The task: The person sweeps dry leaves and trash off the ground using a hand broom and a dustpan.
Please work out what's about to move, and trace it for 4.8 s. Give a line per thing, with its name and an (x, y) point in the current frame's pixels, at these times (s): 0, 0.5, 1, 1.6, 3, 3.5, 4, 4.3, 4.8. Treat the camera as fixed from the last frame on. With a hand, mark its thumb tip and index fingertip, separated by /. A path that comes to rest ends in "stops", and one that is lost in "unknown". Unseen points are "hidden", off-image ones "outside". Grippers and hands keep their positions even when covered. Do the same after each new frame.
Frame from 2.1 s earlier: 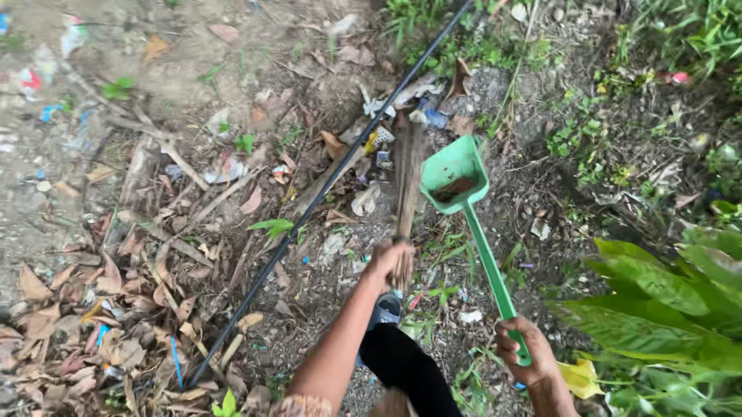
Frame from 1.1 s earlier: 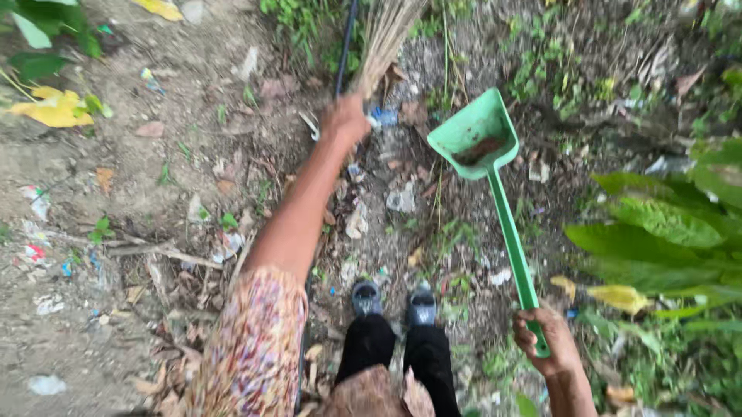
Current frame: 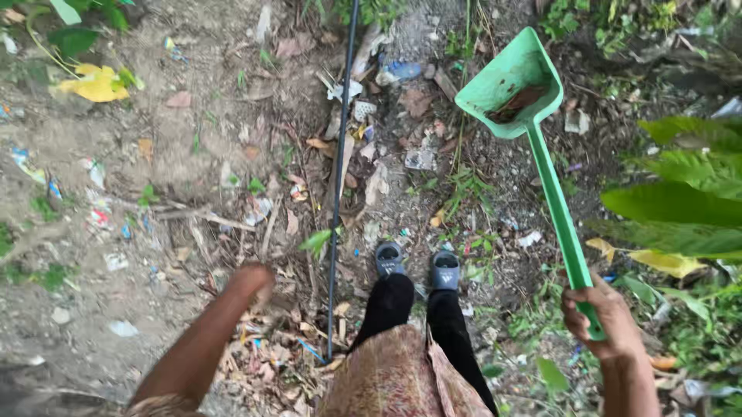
stick hand broom: hidden (395, 194) (457, 164) (399, 148) (380, 260) (392, 213) (380, 200) (378, 196) (334, 218)
green long-handled dustpan: (534, 130) (568, 147) (570, 137) (523, 114) (394, 111) (399, 111) (422, 93) (424, 92) (401, 83)
left hand: (268, 269)/(270, 263) (355, 161)/(362, 145) (422, 180)/(422, 183) (380, 186)/(383, 187) (418, 315)/(401, 308) (425, 267)/(408, 253) (423, 226)/(413, 223) (425, 249)/(410, 237) (361, 261)/(347, 254)
right hand: (571, 295)/(563, 273) (599, 316)/(592, 295) (615, 302)/(605, 283) (598, 272)/(583, 253) (538, 181)/(532, 178) (524, 144)/(517, 146) (547, 117)/(538, 123) (548, 100)/(537, 112) (517, 125)/(507, 130)

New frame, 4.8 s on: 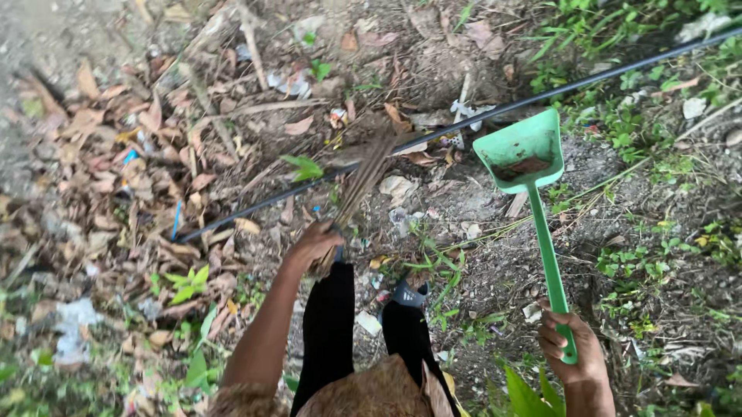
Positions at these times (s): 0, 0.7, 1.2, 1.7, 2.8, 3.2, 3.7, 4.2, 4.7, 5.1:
stick hand broom: (359, 188) (349, 152) (357, 221) (418, 202) (425, 162) (423, 246) (433, 213) (497, 151) (423, 184) (433, 243)
green long-handled dustpan: (532, 191) (497, 195) (515, 204) (566, 205) (536, 251) (533, 265) (532, 272) (543, 276) (521, 279) (521, 278)
curled brown dry leaf: hidden hidden hidden hidden (505, 138) (495, 154) (495, 154) (495, 154) (445, 211) (447, 218)
left hand: (340, 241)/(331, 219) (339, 194)/(340, 191) (314, 273)/(313, 250) (419, 248)/(413, 241) (383, 199)/(383, 182) (335, 262)/(357, 235) (386, 222)/(398, 202) (430, 180)/(439, 165) (372, 208)/(366, 196) (354, 245)/(372, 228)
right hand: (558, 314)/(544, 304) (512, 310)/(499, 301) (511, 326)/(502, 315) (555, 364)/(553, 345) (504, 362)/(496, 364) (493, 367)/(483, 367) (505, 334)/(491, 335) (511, 303)/(501, 295) (496, 317)/(487, 313) (497, 310)/(484, 306)

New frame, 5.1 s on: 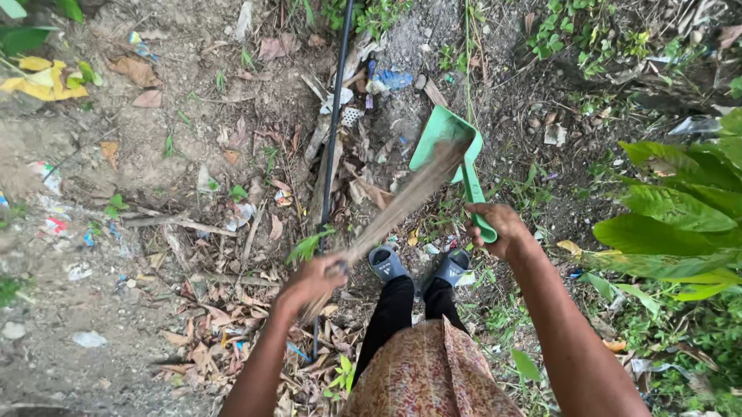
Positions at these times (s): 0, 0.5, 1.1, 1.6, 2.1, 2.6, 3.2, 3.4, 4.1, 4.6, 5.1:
stick hand broom: (388, 218) (362, 219) (373, 210) (356, 207) (405, 189) (452, 252) (385, 271) (362, 323) (373, 348) (409, 375) (356, 384)
green long-handled dustpan: (466, 166) (456, 177) (460, 194) (487, 213) (496, 214) (502, 227) (473, 264) (455, 273) (452, 271) (387, 318) (313, 354)
narrow yellow leaf: (419, 104) (419, 104) (419, 104) (462, 154) (482, 156) (498, 199) (445, 241) (424, 256) (417, 249) (357, 298) (298, 342)
small blue and white wrapper: (400, 144) (400, 144) (400, 144) (489, 179) (491, 184) (475, 200) (457, 218) (433, 222) (431, 215) (367, 251) (301, 263)
curled brown dry leaf: (377, 193) (378, 205) (376, 221) (376, 221) (376, 221) (376, 221) hidden hidden hidden hidden hidden
left hand: (341, 283)/(344, 257) (368, 257)/(359, 252) (380, 258)/(375, 243) (367, 246)/(360, 228) (395, 247)/(388, 218) (437, 303)/(436, 280) (391, 309)/(392, 308) (373, 357)/(372, 354) (392, 383)/(382, 376) outside/(431, 398) (373, 398)/(379, 395)
right hand: (475, 207)/(468, 212) (472, 208)/(462, 209) (523, 226)/(513, 236) (553, 237)/(537, 239) (550, 218)/(540, 223) (531, 268)/(525, 273) (538, 306)/(532, 308) (523, 315)/(521, 319) (565, 329)/(556, 322) (508, 354)/(499, 341) (402, 350)/(407, 344)

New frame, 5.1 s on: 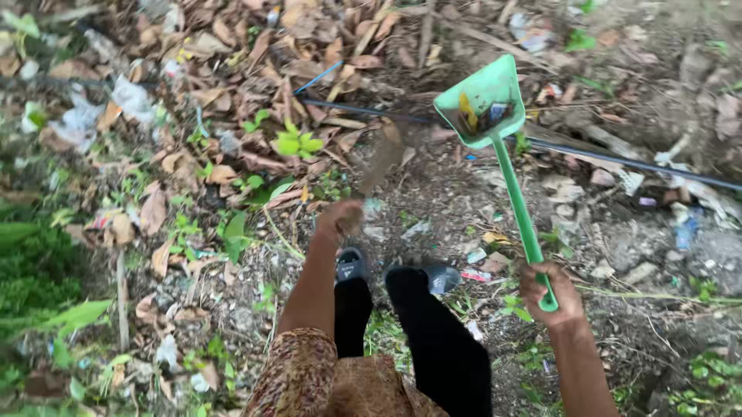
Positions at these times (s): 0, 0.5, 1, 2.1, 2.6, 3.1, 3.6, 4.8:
stick hand broom: (373, 180) (321, 236) (169, 133) (303, 186) (98, 136) (181, 161) outside (194, 177)
green long-handled dustpan: (496, 139) (403, 63) (343, 64) (272, 12) (251, 17) (197, 47) (143, 69) (196, 52)
narrow yellow leaf: (467, 110) (362, 33) (310, 57) outside (218, 4) (164, 44) (91, 67) (210, 36)
small blue and white wrapper: (496, 112) (399, 27) (343, 43) outside outside (240, 19) (182, 46) hidden
left hand: (356, 201)/(355, 208) (301, 285)/(304, 277) (218, 186)/(212, 177) (297, 222)/(284, 209) (162, 197)/(125, 173) (199, 192)/(192, 183) (20, 220)/outside (176, 207)/(180, 210)
right hand: (534, 263)/(533, 268) (480, 206)/(466, 190) (435, 173)/(430, 162) (352, 118)/(347, 109) (346, 117)/(338, 112) (300, 116)/(296, 114) (252, 118)/(243, 123) (212, 183)/(222, 177)

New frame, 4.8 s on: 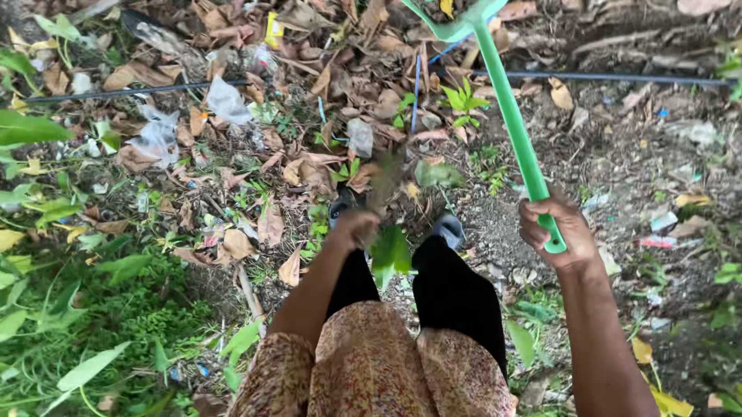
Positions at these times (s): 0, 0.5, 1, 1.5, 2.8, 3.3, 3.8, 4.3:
stick hand broom: (383, 185) (404, 213) (271, 61) (405, 142) (339, 196) (345, 194) (236, 213) (309, 219)
green long-handled dustpan: (483, 37) (511, 54) (469, 48) (441, 6) (298, 82) (277, 87) (279, 69) (324, 67)
narrow yellow leaf: (446, 8) (474, 13) (436, 21) outside hidden hidden (236, 65) (273, 66)
small blue and white wrapper: hidden (511, 5) (466, 15) outside hidden hidden (254, 42) (295, 34)
left hand: (374, 223)/(373, 225) (387, 260)/(385, 249) (316, 121)/(309, 114) (378, 149)/(375, 148) (299, 230)/(297, 225) (316, 226)/(305, 214) (259, 264)/(250, 271) (307, 257)/(305, 253)
right hand: (534, 209)/(530, 196) (539, 201)/(531, 184) (495, 161)/(491, 149) (480, 129)/(472, 118) (357, 145)/(348, 135) (337, 139)/(329, 131) (354, 146)/(345, 137) (404, 161)/(397, 150)

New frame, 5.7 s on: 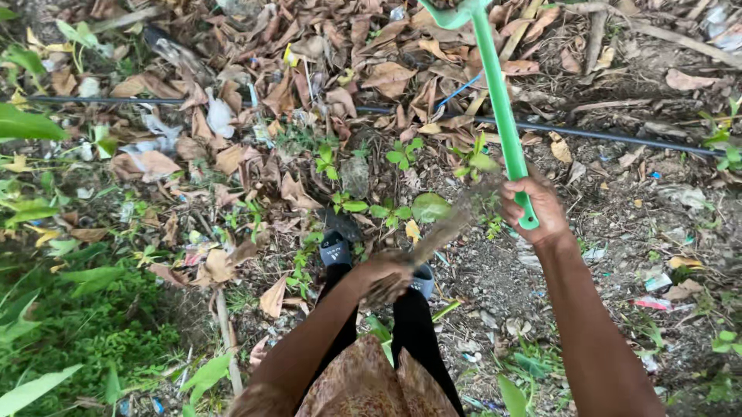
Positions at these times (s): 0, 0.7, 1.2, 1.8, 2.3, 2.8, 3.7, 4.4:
stick hand broom: (429, 247) (437, 185) (389, 170) (399, 152) (212, 61) (479, 104) (339, 52) (410, 76)
green long-handled dustpan: (481, 25) (513, 32) outside outside outside outside outside outside
narrow yellow leaf: hidden (469, 3) outside outside outside outside outside outside
left hand: (407, 274)/(409, 258) (419, 215)/(421, 208) (389, 221)/(382, 203) (408, 184)/(408, 182) (311, 130)/(291, 124) (469, 128)/(465, 135) (359, 89)/(355, 92) (411, 101)/(406, 101)
right hand: (509, 185)/(501, 162) (532, 182)/(526, 166) (576, 156)/(563, 137) (591, 134)/(579, 121) (644, 113)/(623, 93) (651, 99)/(637, 90) (594, 51)/(579, 48) (579, 39)/(567, 36)

